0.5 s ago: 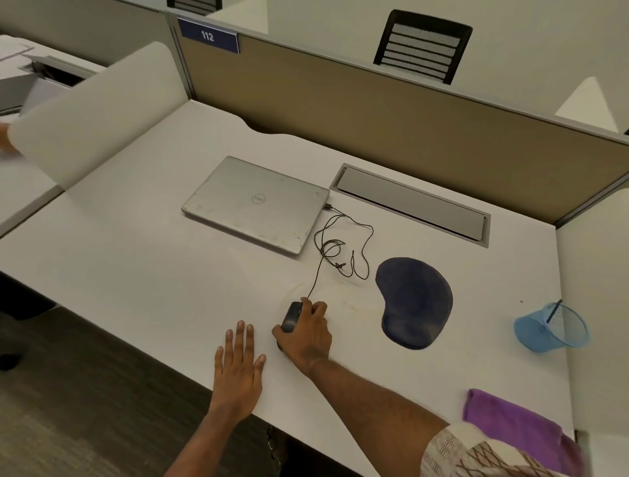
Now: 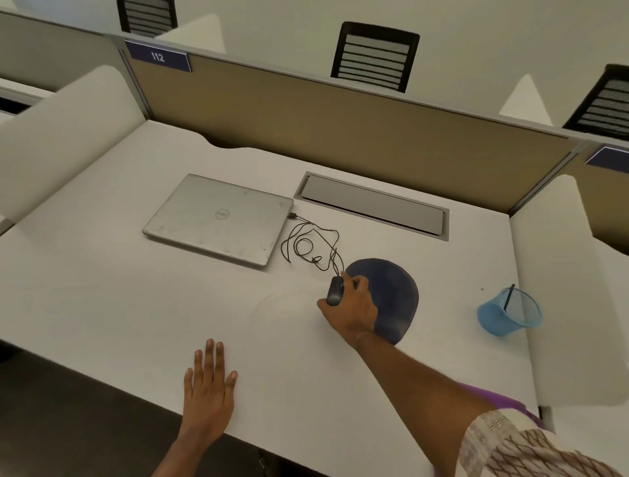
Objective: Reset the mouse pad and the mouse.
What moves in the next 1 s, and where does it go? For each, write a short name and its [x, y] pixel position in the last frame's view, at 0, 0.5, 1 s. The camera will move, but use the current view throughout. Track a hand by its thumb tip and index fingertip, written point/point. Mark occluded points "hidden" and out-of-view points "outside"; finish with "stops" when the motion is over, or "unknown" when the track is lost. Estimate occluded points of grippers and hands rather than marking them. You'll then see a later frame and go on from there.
black wired mouse: [336, 293] [378, 283] [376, 284]
right hand: [321, 301]/[344, 275] [364, 289]/[387, 270] [365, 287]/[386, 272]

